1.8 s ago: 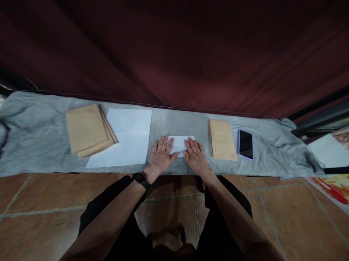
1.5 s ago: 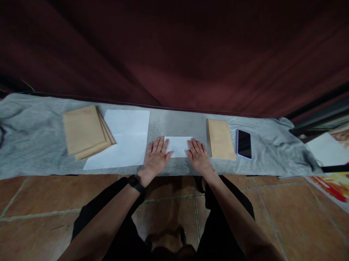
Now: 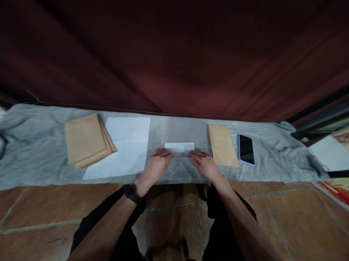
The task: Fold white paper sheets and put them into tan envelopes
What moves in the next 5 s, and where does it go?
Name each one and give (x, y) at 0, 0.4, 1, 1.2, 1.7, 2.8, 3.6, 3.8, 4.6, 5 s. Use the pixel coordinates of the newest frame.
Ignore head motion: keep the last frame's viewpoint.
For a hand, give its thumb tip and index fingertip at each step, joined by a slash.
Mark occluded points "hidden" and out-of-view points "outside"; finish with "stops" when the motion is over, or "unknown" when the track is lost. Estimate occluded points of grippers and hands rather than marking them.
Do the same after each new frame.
left hand: (169, 159)/(174, 156) (170, 147)/(168, 151) (168, 148)/(167, 141) (168, 148)/(167, 141) (182, 159)/(179, 147) (181, 160)/(174, 147) (173, 159)/(171, 147) (175, 159)/(174, 147) (180, 160)/(178, 148) (179, 161)/(178, 148)
right hand: (194, 159)/(186, 155) (197, 146)/(195, 149) (187, 151)/(184, 143) (183, 155)/(182, 146) (183, 158)/(180, 148) (189, 156)/(192, 145) (178, 158)/(178, 148) (179, 158)/(177, 148) (181, 158)/(180, 147) (185, 157)/(186, 147)

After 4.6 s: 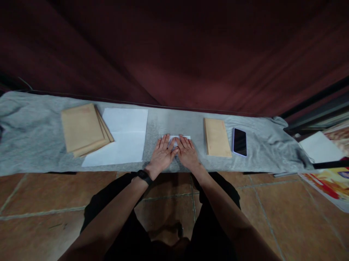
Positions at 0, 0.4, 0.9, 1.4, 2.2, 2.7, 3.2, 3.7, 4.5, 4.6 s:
left hand: (176, 151)/(174, 139) (176, 151)/(175, 140) (176, 151)/(175, 140) (174, 151)/(170, 139) (173, 153)/(169, 140) (174, 154)/(168, 140) stops
right hand: (177, 149)/(176, 139) (181, 148)/(182, 139) (181, 147)/(182, 138) (181, 149)/(183, 139) (179, 150)/(180, 139) (183, 147)/(184, 137) (185, 145)/(188, 135) (177, 148)/(178, 138) (184, 146)/(186, 137) (185, 146)/(187, 137)

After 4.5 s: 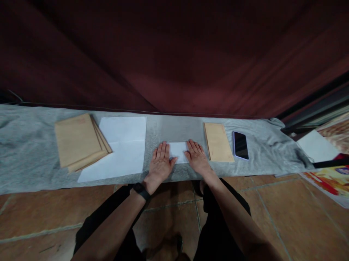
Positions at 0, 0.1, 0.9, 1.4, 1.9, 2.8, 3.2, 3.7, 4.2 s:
left hand: (175, 158)/(168, 145) (174, 158)/(167, 145) (176, 161)/(175, 149) (175, 163)/(174, 150) (173, 159)/(173, 149) (170, 156)/(166, 144) (178, 164)/(177, 152) (178, 164)/(173, 151) (167, 152)/(167, 141)
right hand: (186, 153)/(187, 143) (187, 152)/(188, 143) (178, 159)/(175, 148) (181, 157)/(182, 147) (177, 157)/(174, 147) (187, 153)/(189, 143) (179, 158)/(179, 147) (188, 151)/(187, 142) (190, 147)/(186, 144)

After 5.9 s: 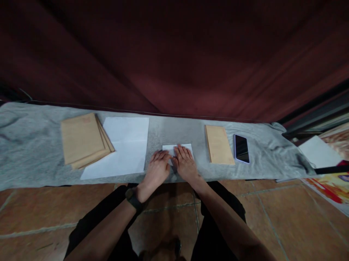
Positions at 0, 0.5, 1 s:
left hand: (167, 163)/(173, 157) (180, 165)/(176, 152) (174, 165)/(177, 154)
right hand: (174, 159)/(175, 149) (184, 152)/(185, 143) (184, 153)/(185, 143)

